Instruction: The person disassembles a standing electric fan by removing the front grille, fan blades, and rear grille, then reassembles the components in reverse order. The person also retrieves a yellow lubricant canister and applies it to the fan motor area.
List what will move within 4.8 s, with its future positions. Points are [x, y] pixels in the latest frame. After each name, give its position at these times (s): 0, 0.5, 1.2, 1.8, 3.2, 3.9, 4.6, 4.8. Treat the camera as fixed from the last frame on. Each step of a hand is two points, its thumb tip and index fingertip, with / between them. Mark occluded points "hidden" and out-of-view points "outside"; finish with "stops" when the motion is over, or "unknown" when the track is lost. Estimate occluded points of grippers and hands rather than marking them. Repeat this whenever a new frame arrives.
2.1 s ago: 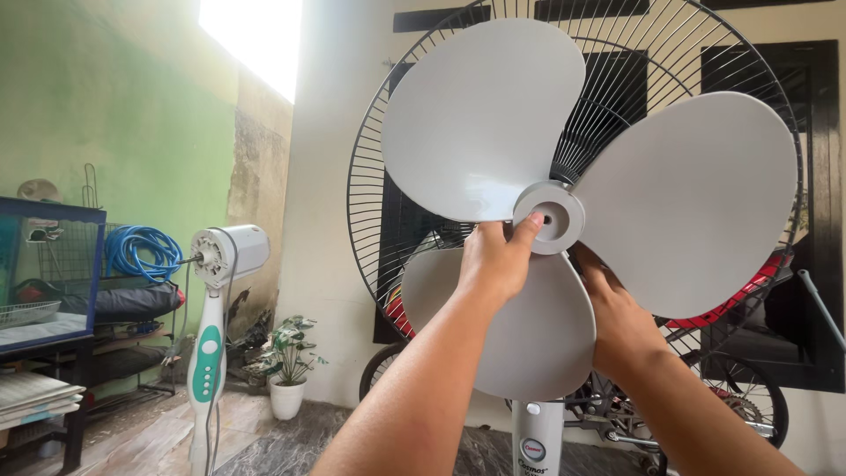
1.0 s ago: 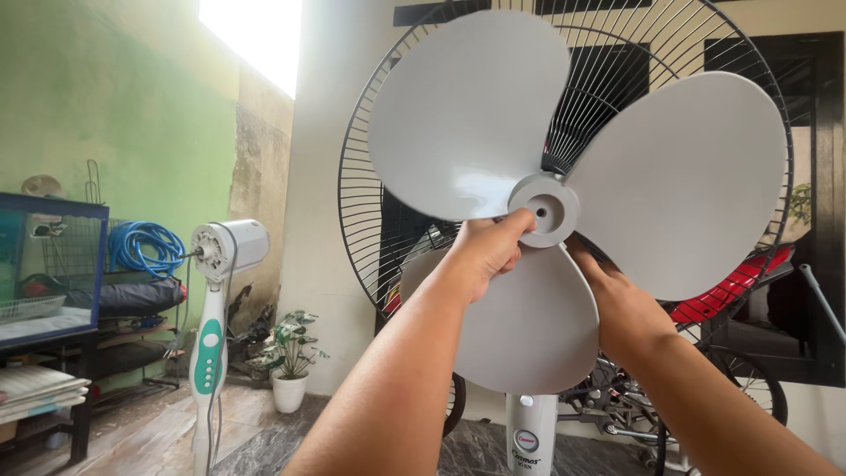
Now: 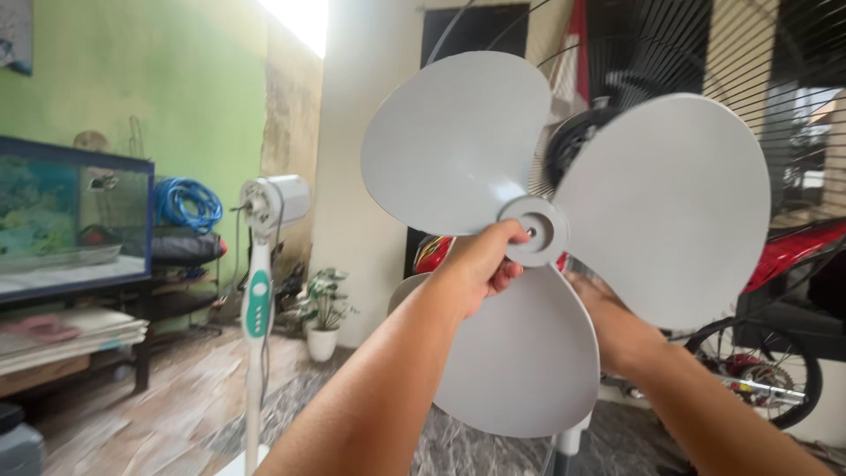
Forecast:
grey three-blade fan propeller: [531, 231] [451, 269] [315, 363] [266, 469] outside outside outside outside
left hand: [526, 231]/[524, 240] [445, 264]/[446, 271] [316, 358]/[323, 366] outside outside outside outside outside
right hand: [552, 289]/[541, 295] [482, 337]/[467, 352] [379, 402]/[370, 395] outside/[333, 474] outside outside outside outside

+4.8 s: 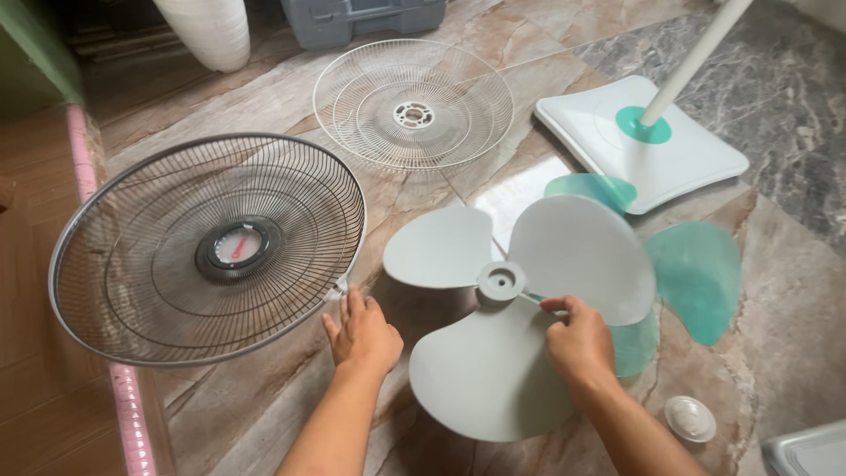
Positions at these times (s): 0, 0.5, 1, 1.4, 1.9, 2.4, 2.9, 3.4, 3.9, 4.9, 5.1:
grey three-blade fan propeller: [501, 282] [587, 278] [627, 287] [624, 289] [505, 267] [463, 289] [463, 289] [463, 289] [463, 289] hidden hidden
black front fan grille with red logo badge: [227, 247] [254, 237] [254, 237] [254, 237] [254, 237] [254, 237] [254, 237] [254, 237] hidden hidden hidden
left hand: [385, 326]/[365, 295] [483, 337]/[471, 318] [525, 317]/[530, 330] [496, 316]/[499, 326] [445, 283]/[435, 273] [477, 276]/[468, 264] [621, 246]/[611, 235] outside unknown
right hand: [563, 333]/[547, 305] [656, 336]/[644, 317] [712, 352]/[700, 333] [713, 348]/[700, 328] [563, 320]/[544, 299] [545, 314]/[528, 285] [745, 306]/[710, 260] outside unknown

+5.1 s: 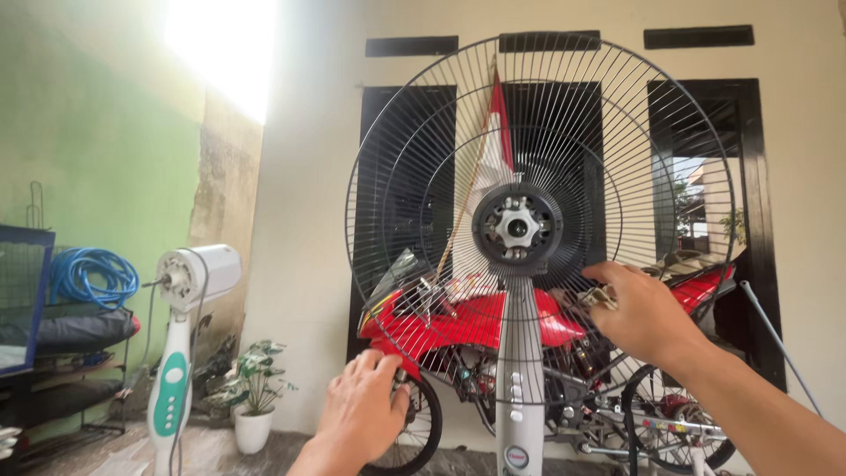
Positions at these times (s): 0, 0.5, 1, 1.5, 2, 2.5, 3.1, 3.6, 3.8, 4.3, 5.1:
left hand: [402, 392]/[395, 365] [391, 338]/[396, 304] [396, 309]/[378, 273] [378, 306]/[369, 283] [378, 315]/[336, 244] [385, 315]/[388, 249] [393, 325]/[394, 257] [389, 328]/[391, 259] stops
right hand: [597, 307]/[592, 269] [494, 245]/[508, 199] [509, 248]/[518, 205] [513, 251]/[514, 203] [516, 257]/[522, 209] [525, 243]/[526, 197] [533, 246]/[509, 238] [516, 239]/[540, 205] [525, 233]/[520, 206] [509, 244]/[530, 202] [510, 244]/[531, 208]

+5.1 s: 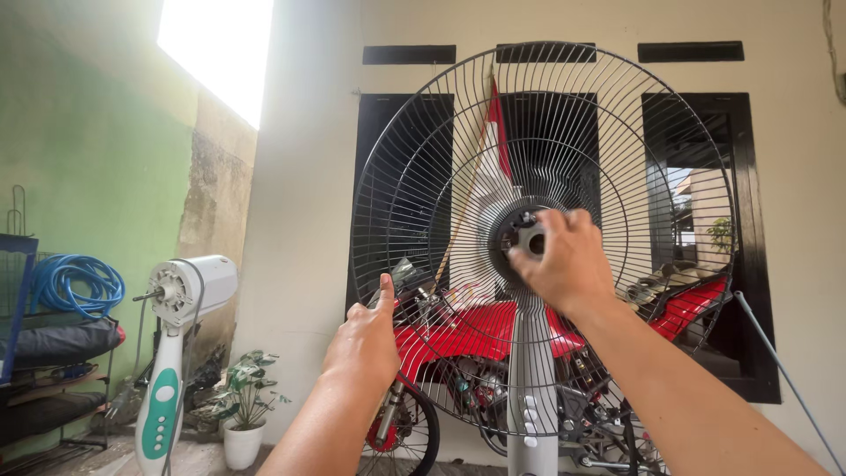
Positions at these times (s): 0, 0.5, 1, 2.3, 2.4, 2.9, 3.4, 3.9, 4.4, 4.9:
right hand: [516, 260]/[538, 221] [529, 262]/[508, 242] [520, 253]/[544, 218] [549, 253]/[525, 229] [541, 259]/[522, 227] [539, 264]/[519, 238] [520, 259]/[542, 221] [514, 259]/[533, 218] [546, 269]/[511, 245] [518, 262]/[532, 233]

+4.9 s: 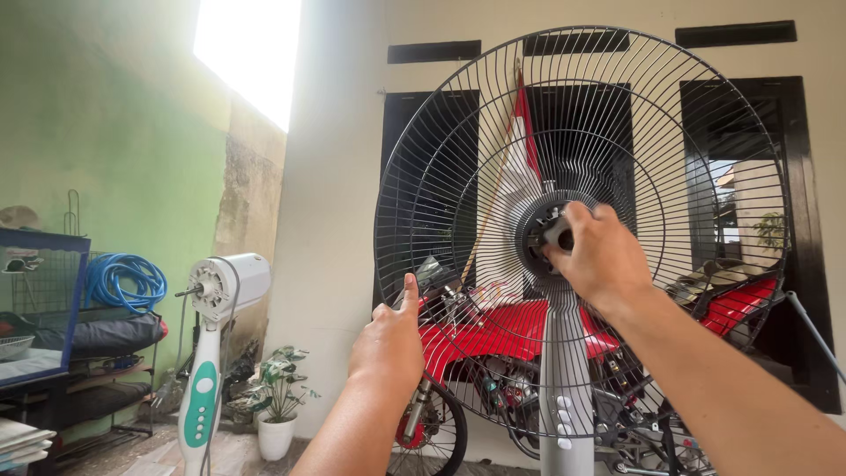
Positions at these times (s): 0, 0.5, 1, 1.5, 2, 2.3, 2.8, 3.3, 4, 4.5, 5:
grey star-shaped grille lock nut: [559, 237] [560, 240] [552, 241] [549, 241] [551, 243] [548, 237] [550, 238] [548, 236] [546, 251] stops
left hand: [403, 345]/[404, 276] [399, 344]/[406, 277] [401, 349]/[404, 280] [400, 348]/[401, 279] [397, 347]/[400, 280] [398, 349]/[399, 280] [401, 351]/[399, 281] [402, 356]/[402, 284] [399, 358]/[400, 287] [404, 359]/[402, 291] [407, 362]/[402, 292]
right hand: [553, 255]/[569, 226] [546, 260]/[564, 219] [561, 263]/[536, 237] [557, 256]/[556, 223] [563, 264]/[533, 241] [544, 255]/[562, 224] [538, 260]/[544, 211] [546, 274]/[531, 252] [543, 274]/[539, 234] [552, 266]/[534, 238] [561, 269]/[531, 240]

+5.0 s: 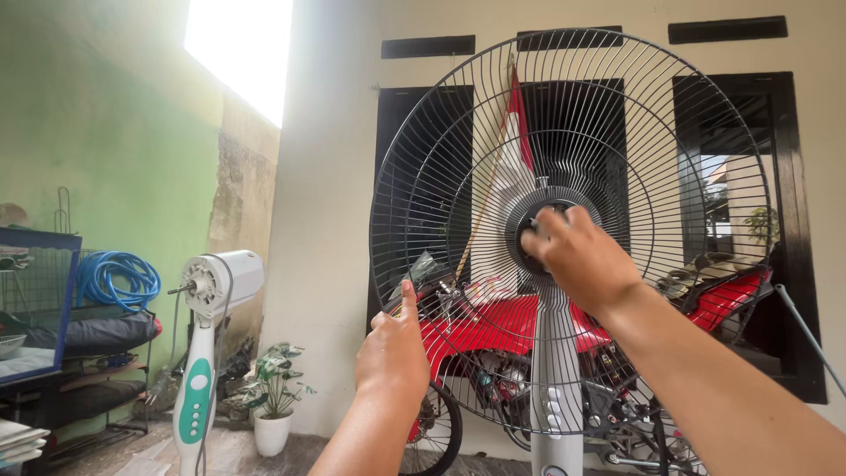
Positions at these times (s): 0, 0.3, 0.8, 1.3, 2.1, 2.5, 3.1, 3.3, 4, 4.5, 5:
black rear fan grille: [563, 233] [561, 233] [552, 232] [556, 257] [559, 247] [556, 254] [548, 261] [545, 260] [514, 241] [414, 301] [354, 422]
grey star-shaped grille lock nut: [543, 233] [549, 233] [591, 253] [531, 282] [547, 300] [595, 312] [748, 343] [754, 359] [729, 335] [628, 344] [565, 430]
left hand: [404, 351]/[399, 281] [406, 354]/[399, 282] [417, 349]/[397, 288] [431, 378]/[398, 307] [420, 367]/[395, 314] [413, 393]/[393, 318] [403, 384]/[390, 317] [403, 380]/[390, 317] [357, 367]/[321, 296] [247, 412]/[192, 360] outside
right hand: [558, 257]/[528, 229] [569, 261]/[543, 245] [584, 278]/[583, 240] [524, 297]/[526, 257] [538, 320]/[543, 278] [575, 323]/[594, 290] [693, 335]/[773, 322] [712, 359]/[756, 357] [696, 327]/[718, 326] [603, 340]/[618, 345] [539, 421]/[551, 427]

